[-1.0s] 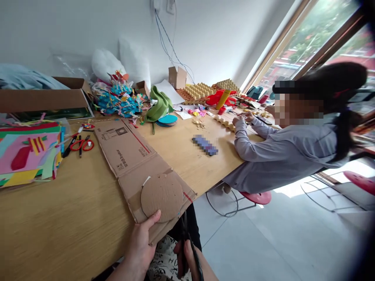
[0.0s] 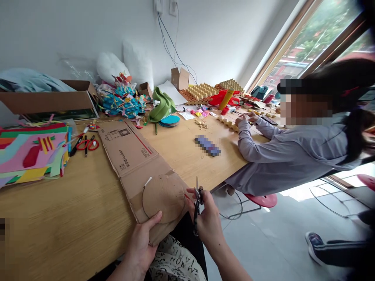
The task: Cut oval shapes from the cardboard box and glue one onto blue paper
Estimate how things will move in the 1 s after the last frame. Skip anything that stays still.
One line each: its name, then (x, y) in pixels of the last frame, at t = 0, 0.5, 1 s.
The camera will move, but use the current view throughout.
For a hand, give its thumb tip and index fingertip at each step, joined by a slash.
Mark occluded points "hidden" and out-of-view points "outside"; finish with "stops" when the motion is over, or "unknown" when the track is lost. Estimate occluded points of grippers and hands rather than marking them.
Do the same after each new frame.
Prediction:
black scissors: (197, 205) (195, 217) (192, 231)

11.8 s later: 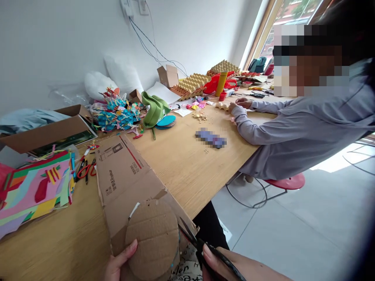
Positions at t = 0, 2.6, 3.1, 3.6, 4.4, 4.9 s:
flattened cardboard box: (132, 194) hidden hidden (137, 198) (135, 199) (137, 201)
round cardboard template: (152, 238) hidden hidden (152, 256) (150, 257) (146, 264)
black scissors: (204, 250) (193, 241) (187, 242) (185, 233) (177, 229) (176, 229)
right hand: (203, 243)/outside (178, 231)/(200, 264) (176, 252)/(202, 252) (172, 235)/(199, 250) (162, 232)/(189, 244) (161, 239)/(189, 242)

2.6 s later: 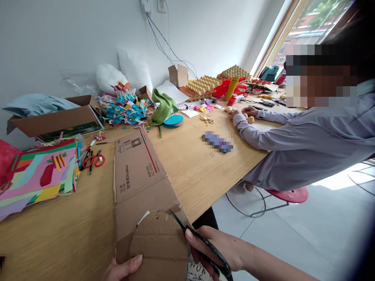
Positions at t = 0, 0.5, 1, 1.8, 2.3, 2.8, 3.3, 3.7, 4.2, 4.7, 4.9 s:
round cardboard template: hidden hidden (153, 251) (151, 251) (148, 258) (148, 256) (146, 255) (144, 259) stops
black scissors: (198, 240) (192, 241) (190, 232) (182, 227) (181, 227) (177, 222) (179, 220) (173, 220) (170, 218) (171, 216) (169, 218)
right hand: (185, 229)/(203, 265) (182, 250)/(206, 252) (178, 233)/(203, 250) (168, 228)/(193, 243) (168, 235)/(194, 242) (161, 229)/(191, 241) (166, 232)/(191, 232) (160, 223)/(182, 238) (152, 229)/(184, 228) (156, 227)/(180, 228) (153, 229)/(185, 230)

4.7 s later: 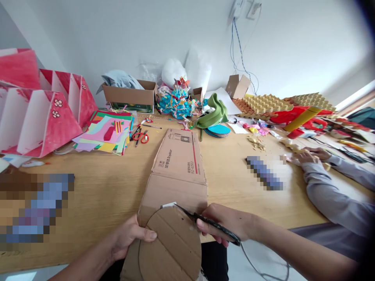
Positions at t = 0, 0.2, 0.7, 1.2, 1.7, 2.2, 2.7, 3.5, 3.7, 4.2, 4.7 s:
round cardboard template: (170, 243) (171, 243) (171, 245) (170, 244) (170, 249) (168, 245) (165, 243) (160, 247) (158, 244) (158, 240) (158, 243)
black scissors: (208, 222) (209, 224) (213, 232) (213, 230) (208, 224) (206, 221) (204, 215) (197, 218) (198, 219) (197, 221) (196, 223)
left hand: (155, 241)/(168, 219) (155, 242)/(169, 221) (156, 242)/(169, 222) (155, 240)/(169, 215) (157, 243)/(172, 218) (154, 238)/(169, 219) (152, 234)/(168, 214) (150, 234)/(164, 217) (146, 234)/(161, 214) (144, 232)/(159, 213) (146, 236)/(162, 216)
right hand: (195, 225)/(211, 239) (195, 225)/(221, 246) (198, 235)/(220, 244) (202, 236)/(221, 238) (190, 227)/(220, 237) (190, 228)/(216, 228) (186, 221)/(215, 227) (182, 224)/(204, 230) (183, 226)/(208, 227) (183, 226)/(202, 232) (180, 227)/(200, 237)

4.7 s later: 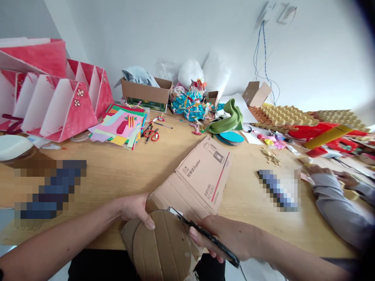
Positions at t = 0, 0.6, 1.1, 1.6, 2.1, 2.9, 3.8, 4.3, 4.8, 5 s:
flattened cardboard box: (185, 193) (187, 193) (186, 194) (187, 194) (187, 195) (189, 202) (193, 209) (194, 211) (195, 214) (199, 214)
round cardboard template: (162, 246) (161, 248) (161, 249) (159, 248) (158, 247) (159, 247) (157, 248) stops
black scissors: (204, 233) (210, 239) (206, 242) (205, 240) (205, 238) (202, 238) (197, 235) (199, 238) (201, 240) (202, 236)
left hand: (151, 236)/(167, 218) (153, 237)/(173, 215) (153, 236)/(172, 214) (150, 236)/(171, 214) (150, 232)/(167, 218) (151, 232)/(171, 220) (151, 233)/(170, 223) (149, 234)/(166, 226) (149, 232)/(164, 223) (151, 232)/(167, 224)
right hand: (188, 234)/(206, 248) (192, 237)/(206, 254) (186, 246)/(204, 254) unknown

